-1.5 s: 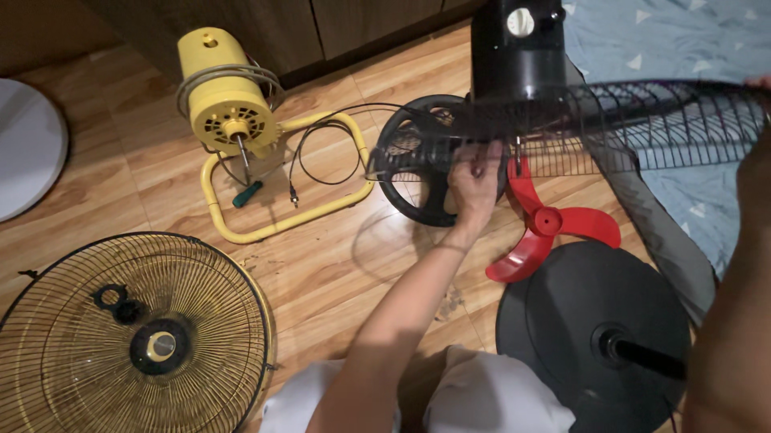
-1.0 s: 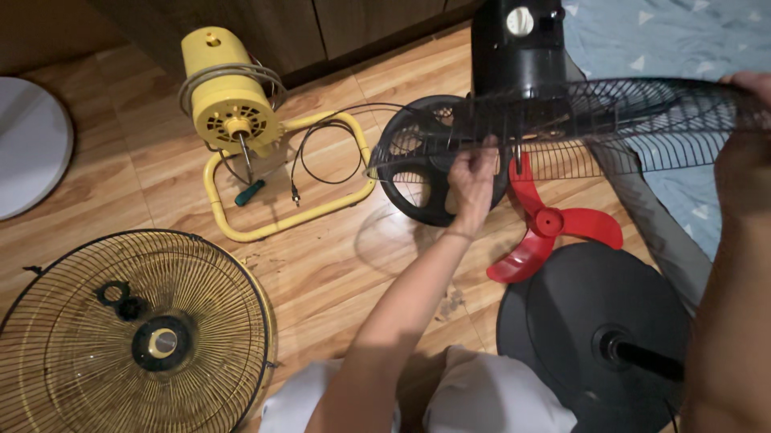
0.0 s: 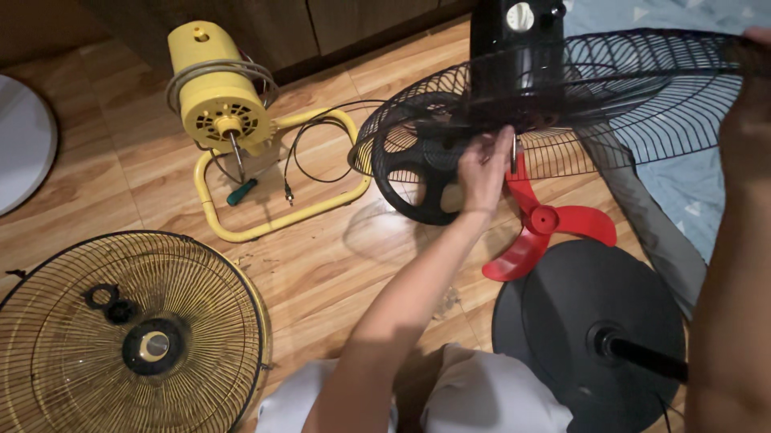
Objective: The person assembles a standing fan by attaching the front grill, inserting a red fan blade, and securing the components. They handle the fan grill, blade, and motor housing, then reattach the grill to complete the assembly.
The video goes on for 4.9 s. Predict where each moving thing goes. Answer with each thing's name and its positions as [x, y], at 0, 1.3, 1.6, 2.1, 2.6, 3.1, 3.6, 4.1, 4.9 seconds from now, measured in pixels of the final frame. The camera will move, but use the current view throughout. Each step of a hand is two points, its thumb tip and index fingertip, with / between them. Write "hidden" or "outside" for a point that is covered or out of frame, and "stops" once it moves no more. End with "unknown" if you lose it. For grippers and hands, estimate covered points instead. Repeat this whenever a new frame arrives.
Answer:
black wire rear fan grill: [554, 106] [554, 97] [550, 93] [551, 92] [552, 85] [549, 68] [552, 83] stops
left hand: [505, 131]/[503, 140] [509, 126]/[515, 123] [508, 125]/[515, 122] [508, 126]/[513, 127] [502, 124]/[518, 125] [514, 92]/[518, 98] [517, 113]/[517, 112] [517, 115]/[521, 109] [509, 106]/[512, 104]
right hand: [768, 68]/[743, 59] [749, 65]/[752, 50] [754, 67]/[739, 63] [761, 75]/[736, 72] [763, 58]/[740, 51] [760, 42]/[733, 37] [734, 57]/[711, 55] [726, 68]/[715, 63] [755, 37]/[755, 38]

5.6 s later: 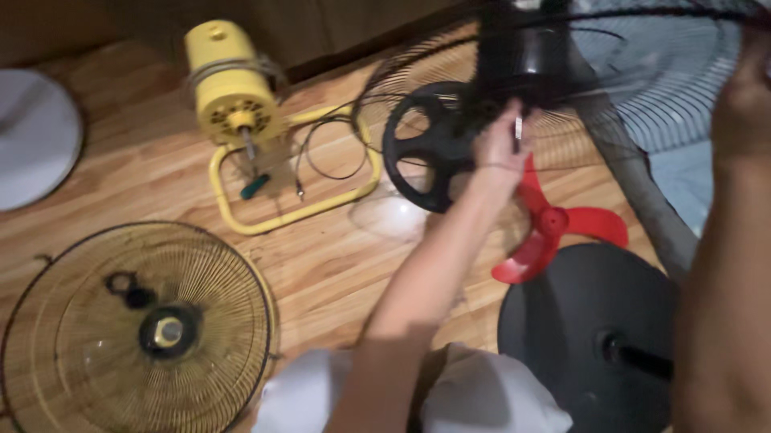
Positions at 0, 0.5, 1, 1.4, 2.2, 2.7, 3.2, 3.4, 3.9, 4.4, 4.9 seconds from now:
black wire rear fan grill: [554, 77] [554, 79] [560, 79] [554, 78] [511, 98] [555, 98] [571, 83] [577, 82] [576, 89] [565, 89] [561, 93]
black plastic ring nut: [120, 284] [120, 284] [120, 284] [120, 284] [120, 284] [138, 271] [446, 252] [454, 258] [464, 251] [464, 251] [456, 251]
round black blade cap: [140, 297] [140, 297] [140, 297] [140, 297] [140, 297] [147, 279] [253, 271] [302, 268] [441, 257] stops
left hand: [517, 102]/[519, 107] [523, 105]/[519, 106] [530, 102]/[536, 109] [506, 142]/[493, 149] [150, 274]/[106, 263] [165, 269]/[152, 257] [438, 275]/[446, 272] [450, 276]/[453, 274] [509, 123]/[522, 119] [522, 108]/[524, 115] [526, 110]/[526, 121]
right hand: [731, 53]/[734, 35] [531, 108]/[549, 108] [518, 111]/[545, 107] [524, 115]/[547, 104] [536, 110]/[539, 108] [534, 122]/[556, 117] [517, 120]/[547, 116] [510, 117]/[542, 115] [526, 122]/[546, 116] [519, 128]/[542, 113] [452, 262]/[443, 237]

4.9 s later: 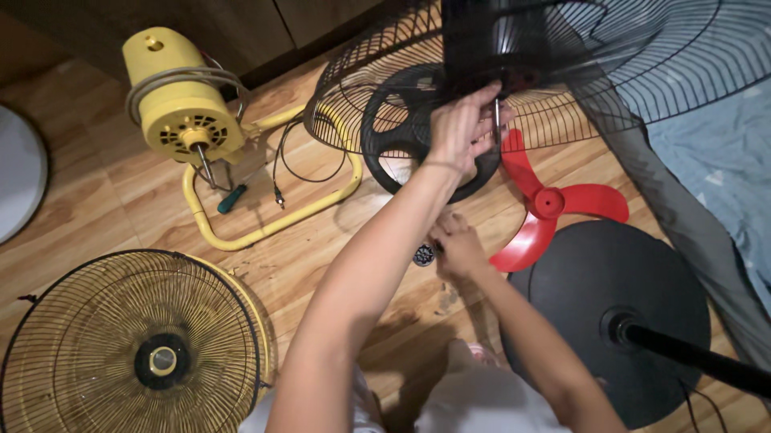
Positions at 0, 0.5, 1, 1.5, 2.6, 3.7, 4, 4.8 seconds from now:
black wire rear fan grill: [530, 63] [538, 51] [544, 54] [536, 51] [537, 45] [534, 45] [530, 43] [530, 39]
black plastic ring nut: [443, 241] [495, 201] [507, 130] [509, 100] [502, 88] [501, 82] [497, 76] [496, 74]
left hand: [495, 86]/[498, 96] [485, 82]/[496, 86] [478, 93]/[496, 84] [475, 89]/[493, 83] [482, 64]/[497, 60] [486, 74]/[507, 59] [483, 72]/[501, 59] [476, 70]/[497, 61]
right hand: [443, 251]/[430, 226] [473, 199]/[497, 179] [476, 133]/[527, 117] [481, 109]/[520, 90] [480, 104]/[512, 88] [480, 86]/[510, 85] [498, 78]/[507, 87] [501, 127]/[494, 115]

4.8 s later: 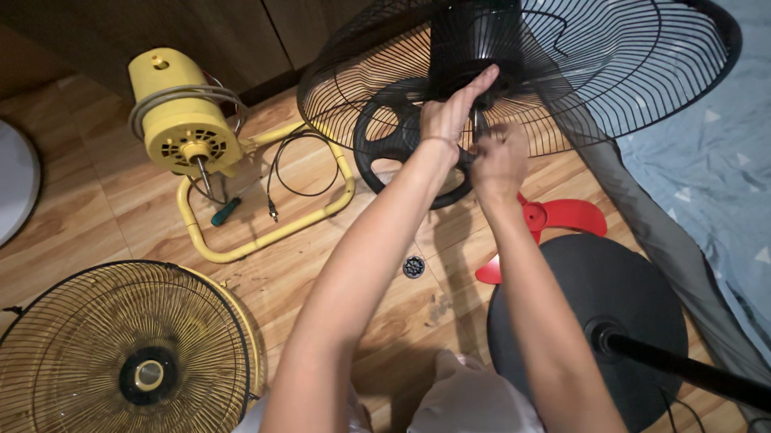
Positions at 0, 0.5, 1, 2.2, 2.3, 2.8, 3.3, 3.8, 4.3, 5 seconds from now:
left hand: [466, 92]/[485, 84] [456, 88]/[482, 74] [467, 94]/[487, 85] [481, 77]/[496, 71] [484, 83]/[492, 79] [475, 87]/[495, 76] [472, 85]/[485, 80] [467, 97]/[486, 85] [465, 83]/[483, 82] [469, 93]/[486, 86]
right hand: [490, 145]/[483, 134] [498, 152]/[496, 133] [493, 145]/[491, 91] [464, 124]/[493, 97] [463, 125]/[485, 111] [459, 110]/[494, 89] [496, 97]/[467, 98] [464, 101]/[498, 89] [496, 98]/[472, 99] [472, 98]/[499, 95]

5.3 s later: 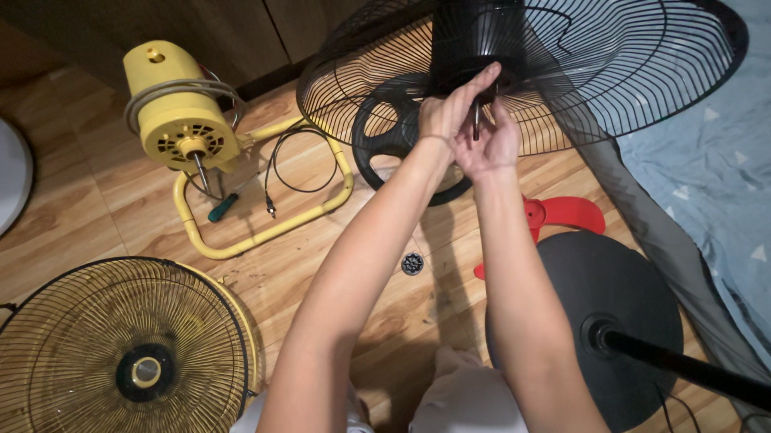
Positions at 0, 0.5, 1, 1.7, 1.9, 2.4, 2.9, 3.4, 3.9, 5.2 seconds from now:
left hand: [464, 75]/[485, 70] [468, 88]/[489, 78] [492, 67]/[492, 79] [473, 84]/[492, 76] [460, 81]/[481, 74] [464, 90]/[491, 81] [486, 73]/[478, 92] [460, 85]/[490, 71] [449, 84]/[487, 64] unknown
right hand: [499, 98]/[467, 96] [467, 87]/[498, 83] [493, 95]/[464, 91] [485, 86]/[491, 86] [505, 93]/[473, 91] [467, 87]/[501, 69] [508, 86]/[488, 92] [475, 88]/[501, 83] [508, 81]/[487, 70] [507, 95]/[482, 86]

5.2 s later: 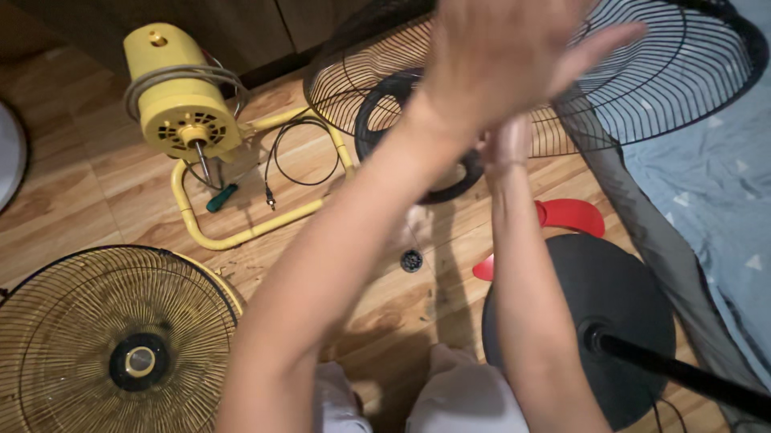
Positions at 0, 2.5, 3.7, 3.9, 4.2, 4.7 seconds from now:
black wire rear fan grill: hidden [506, 26] [545, 35] [538, 60] [534, 66] [534, 66]
black plastic ring nut: hidden [479, 81] [512, 53] [508, 73] [495, 85] [495, 85]
right hand: [513, 95]/[487, 85] [518, 101]/[478, 133] [514, 111]/[482, 134] [514, 107]/[474, 138] [514, 121]/[461, 143] [414, 268]/[408, 243]

